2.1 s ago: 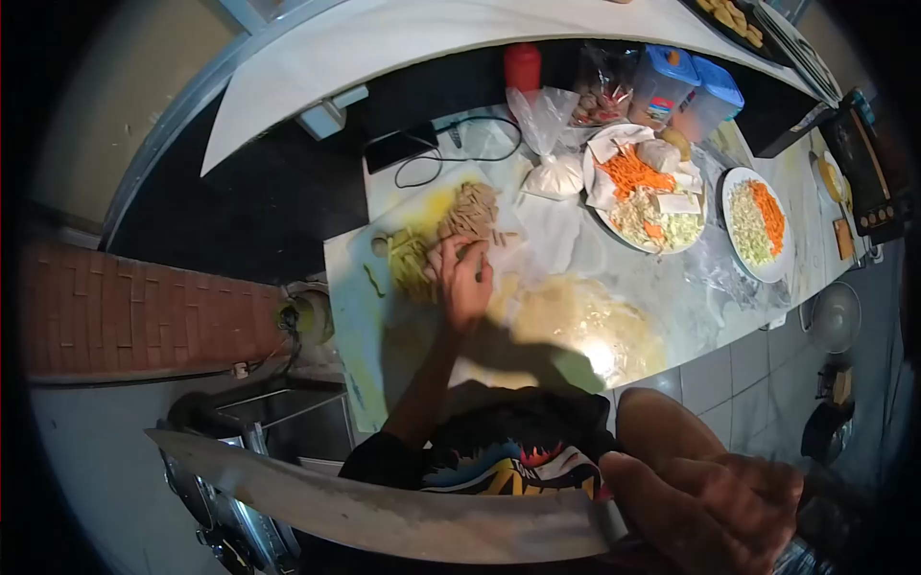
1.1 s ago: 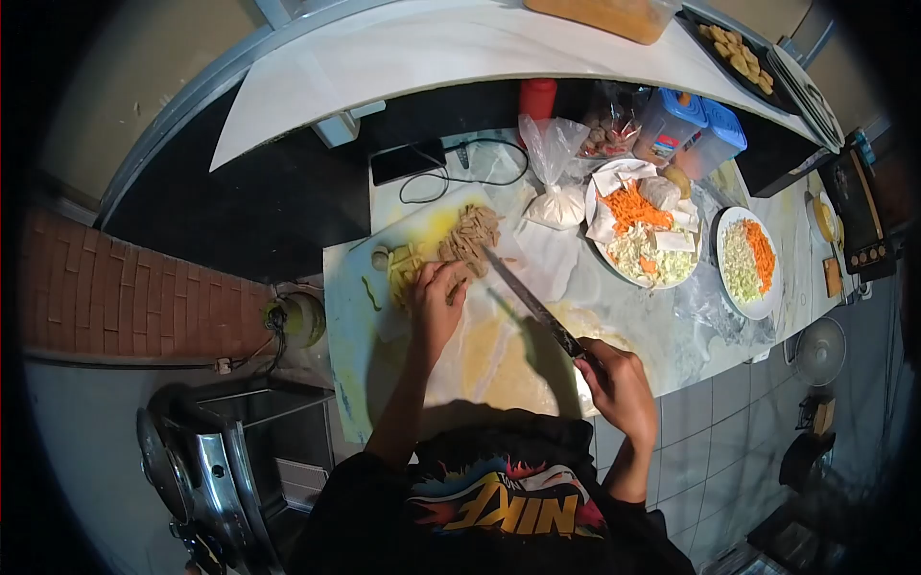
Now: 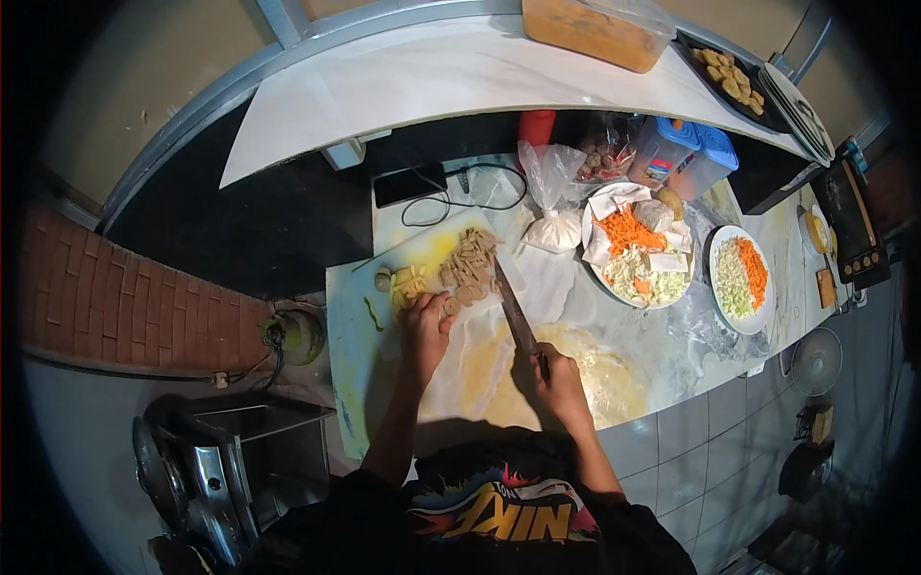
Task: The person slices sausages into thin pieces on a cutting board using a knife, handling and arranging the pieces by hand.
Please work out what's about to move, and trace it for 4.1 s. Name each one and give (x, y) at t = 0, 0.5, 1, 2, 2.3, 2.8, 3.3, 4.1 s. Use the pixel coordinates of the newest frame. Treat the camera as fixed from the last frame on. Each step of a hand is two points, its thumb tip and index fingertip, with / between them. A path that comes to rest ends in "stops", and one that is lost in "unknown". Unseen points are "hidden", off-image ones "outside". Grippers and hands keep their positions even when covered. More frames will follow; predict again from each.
long kitchen knife: (518, 319) (524, 310) (525, 309) (491, 345) stops
right hand: (536, 359)/(537, 349) (542, 353)/(543, 345) (543, 347)/(543, 339) (520, 392)/(513, 354) (522, 400)/(512, 360) (516, 401)/(507, 359) (524, 403)/(506, 355) (529, 404)/(510, 353)

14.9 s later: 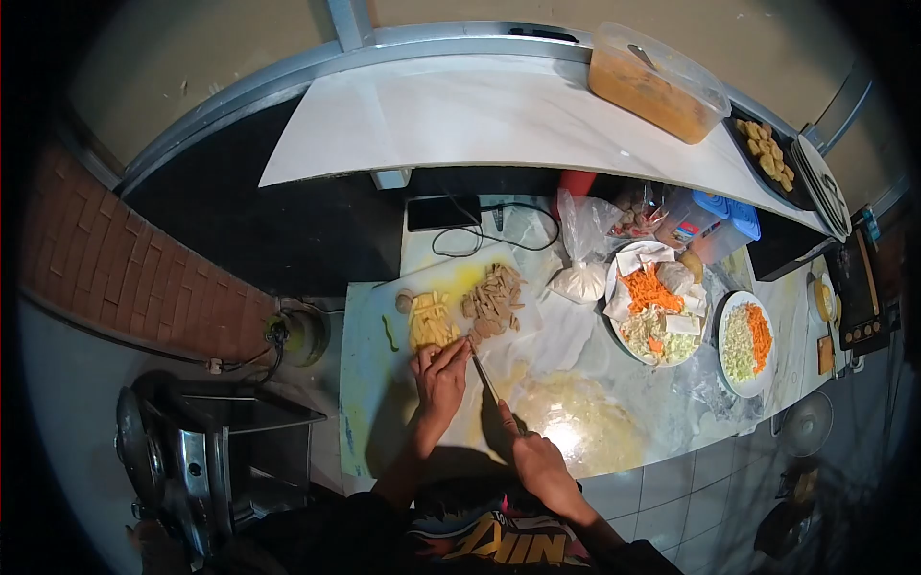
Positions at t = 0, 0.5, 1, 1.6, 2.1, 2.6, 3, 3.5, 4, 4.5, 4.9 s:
long kitchen knife: (492, 390) (492, 383) (492, 381) (496, 385) (494, 385) (493, 387) (491, 384) (499, 388) (504, 372) (515, 374) (517, 373)
right hand: (525, 458)/(512, 407) (529, 445)/(512, 392) (520, 432)/(509, 393) (521, 441)/(517, 397) (521, 445)/(516, 400) (525, 451)/(515, 401) (531, 446)/(512, 397) (531, 436)/(517, 396) (531, 430)/(523, 389) (541, 433)/(534, 391) (545, 435)/(540, 395)

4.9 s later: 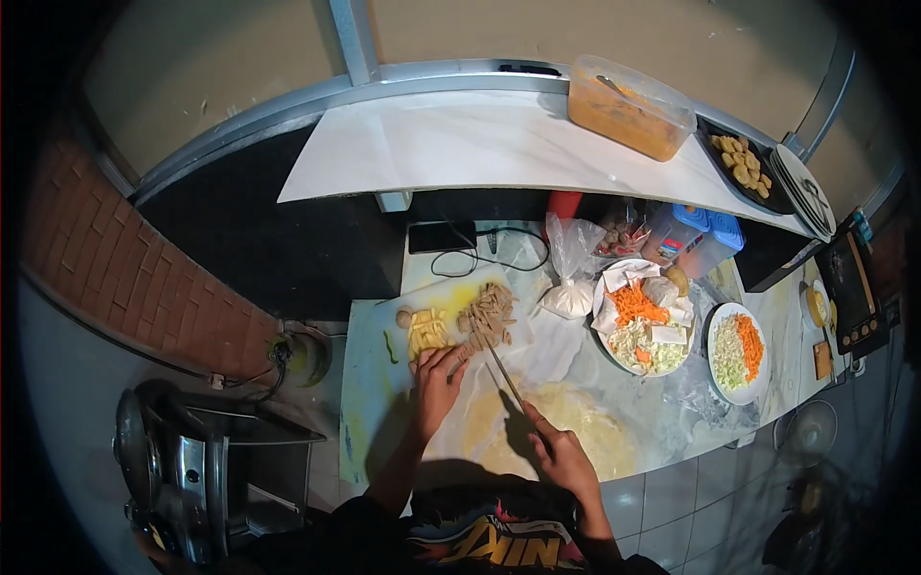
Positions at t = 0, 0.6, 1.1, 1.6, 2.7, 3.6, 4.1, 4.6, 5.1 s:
long kitchen knife: (508, 379) (515, 383) (513, 382) (491, 398) stops
round brown sausage piece: (403, 319) (403, 319) (398, 322) (386, 319) (445, 382) (462, 374) (459, 364) (459, 360) (452, 372)
left hand: (465, 365)/(462, 348) (452, 346)/(447, 349) (408, 326)/(397, 312) (395, 321)/(386, 315) (451, 383)/(446, 374) (469, 381)/(462, 363) (467, 373)/(457, 358) (464, 368)/(454, 351) (459, 372)/(450, 361)
right hand: (535, 438)/(529, 400) (528, 430)/(528, 401) (528, 428)/(527, 399) (516, 439)/(509, 407) (515, 441)/(505, 409) (522, 450)/(519, 413) (523, 451)/(517, 415) (525, 447)/(519, 410) (517, 453)/(513, 416)

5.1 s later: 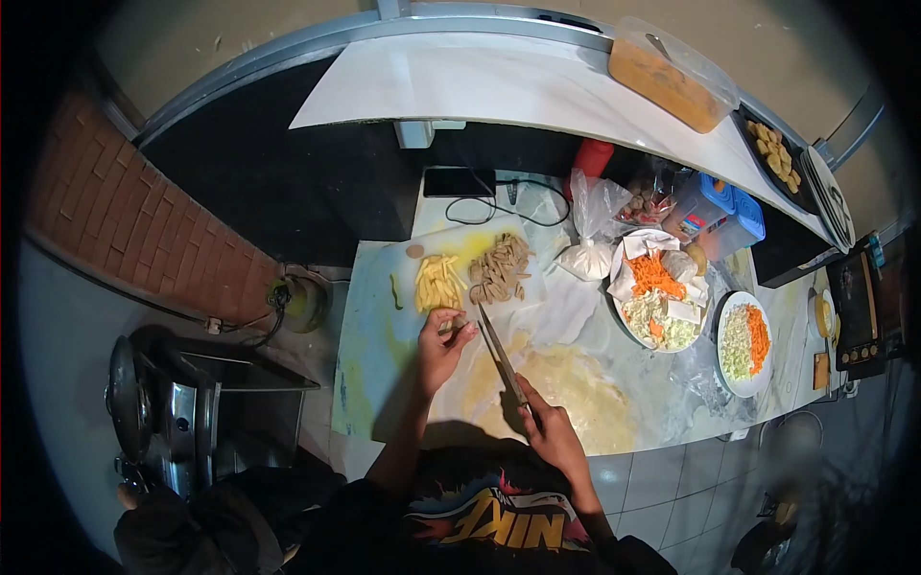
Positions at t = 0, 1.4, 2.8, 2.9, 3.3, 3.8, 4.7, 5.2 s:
right hand: (522, 416)/(521, 376) (518, 393)/(515, 353) (247, 397)/(249, 392) (254, 393)/(257, 387) (319, 377)/(325, 364) (522, 400)/(524, 389) (520, 406)/(518, 367) (515, 411)/(515, 366)

